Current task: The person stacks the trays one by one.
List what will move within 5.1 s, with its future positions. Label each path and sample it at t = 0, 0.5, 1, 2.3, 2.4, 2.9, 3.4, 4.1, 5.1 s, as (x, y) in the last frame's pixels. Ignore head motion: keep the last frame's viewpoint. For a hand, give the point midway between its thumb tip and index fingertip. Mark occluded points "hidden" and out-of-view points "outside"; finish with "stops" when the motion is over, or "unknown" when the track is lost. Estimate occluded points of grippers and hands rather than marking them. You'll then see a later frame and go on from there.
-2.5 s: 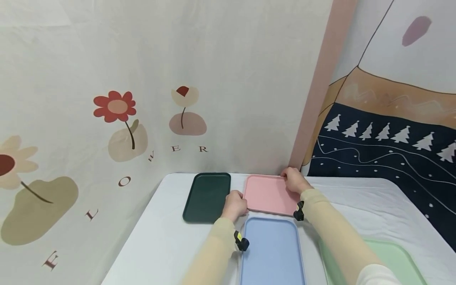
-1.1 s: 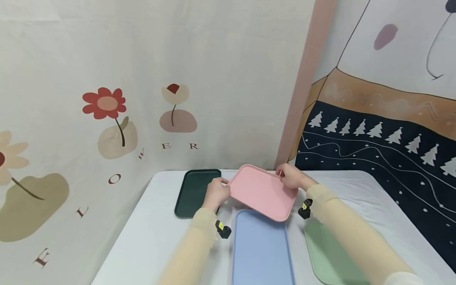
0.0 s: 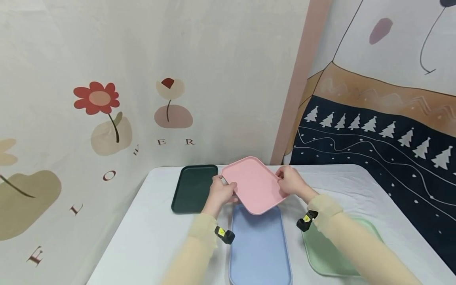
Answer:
pink tray: (254, 185) (253, 189) (253, 194) (255, 226) (256, 228) (258, 234) (260, 239) (260, 242) (260, 244)
left hand: (221, 181) (220, 182) (221, 182) (225, 207) (225, 209) (227, 213) (228, 218) (227, 219) (226, 223)
right hand: (272, 180) (272, 187) (273, 196) (272, 229) (273, 231) (277, 238) (279, 243) (280, 246) (279, 248)

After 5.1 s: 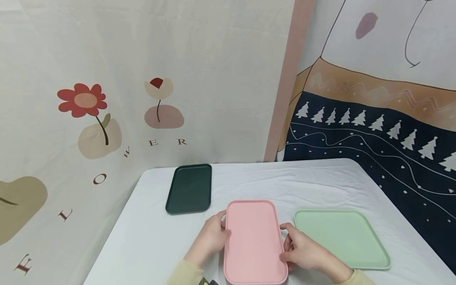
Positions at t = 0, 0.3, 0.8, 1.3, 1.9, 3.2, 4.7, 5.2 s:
dark green tray: (190, 188) (190, 188) (190, 188) (190, 188) (190, 188) (190, 188) (187, 194) (186, 198)
left hand: (221, 221) (222, 221) (222, 222) (216, 217) (194, 210) (154, 205) (156, 206) (154, 211)
right hand: (274, 245) (273, 246) (273, 245) (274, 236) (270, 221) (239, 201) (225, 203) (225, 201)

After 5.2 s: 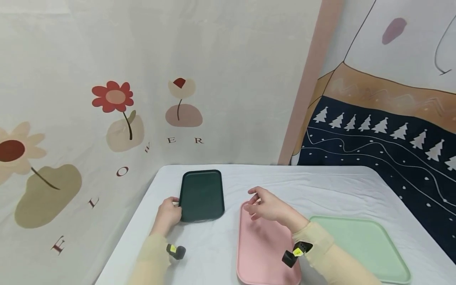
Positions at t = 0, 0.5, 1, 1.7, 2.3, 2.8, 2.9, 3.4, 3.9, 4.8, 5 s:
dark green tray: (202, 195) (200, 199) (200, 198) (205, 196) (215, 193) (224, 192) (227, 192) (241, 192) (251, 197) (264, 216) (265, 222)
left hand: (171, 206) (170, 210) (170, 211) (173, 209) (182, 204) (192, 203) (194, 202) (209, 199) (220, 196) (233, 212) (234, 216)
right hand: (240, 200) (236, 200) (234, 201) (230, 198) (232, 193) (240, 190) (243, 189) (257, 188) (268, 193) (280, 215) (282, 222)

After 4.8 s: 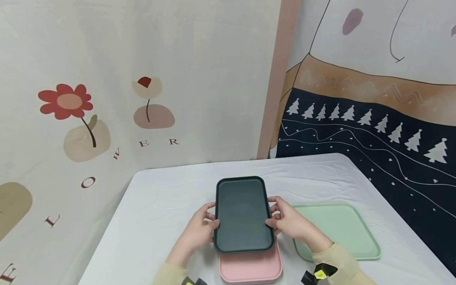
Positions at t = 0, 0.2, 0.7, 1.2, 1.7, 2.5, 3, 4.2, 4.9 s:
dark green tray: (243, 214) (245, 220) (246, 229) (248, 233) (248, 237) stops
left hand: (212, 212) (213, 217) (215, 228) (216, 231) (216, 234) (216, 235) (216, 234) (215, 233) (217, 230)
right hand: (259, 210) (262, 217) (264, 229) (266, 233) (267, 236) (267, 236) (268, 235) (314, 200) (325, 205)

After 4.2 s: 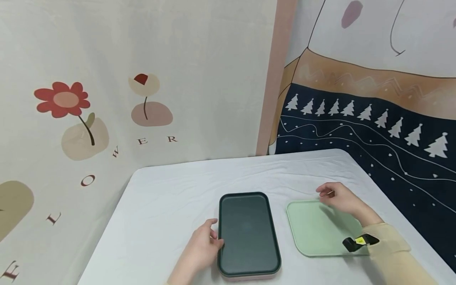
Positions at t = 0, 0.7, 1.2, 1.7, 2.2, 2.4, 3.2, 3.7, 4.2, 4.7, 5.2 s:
light green tray: (331, 228) (331, 228) (331, 228) (333, 229) (330, 223) (326, 219) (303, 203) (294, 202) (285, 204) (277, 206) (264, 208)
left hand: (214, 230) (215, 227) (226, 218) (239, 217) (255, 220) (259, 219) (257, 202) (252, 197) (245, 197) (236, 196) (225, 195)
right hand: (313, 197) (324, 201) (327, 203) (335, 205) (335, 202) (334, 198) (321, 190) (312, 191) (306, 193) (298, 199) (287, 205)

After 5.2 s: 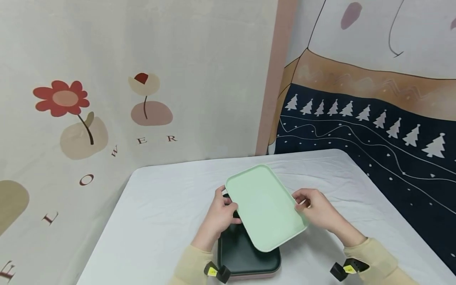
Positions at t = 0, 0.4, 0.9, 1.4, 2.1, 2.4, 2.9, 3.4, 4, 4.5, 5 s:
light green tray: (266, 207) (258, 212) (252, 218) (248, 224) (248, 230) stops
left hand: (225, 195) (218, 195) (213, 198) (211, 201) (213, 206) (212, 209) (213, 209) (213, 211) (213, 211) stops
right hand: (288, 204) (280, 212) (271, 215) (265, 224) (266, 231) stops

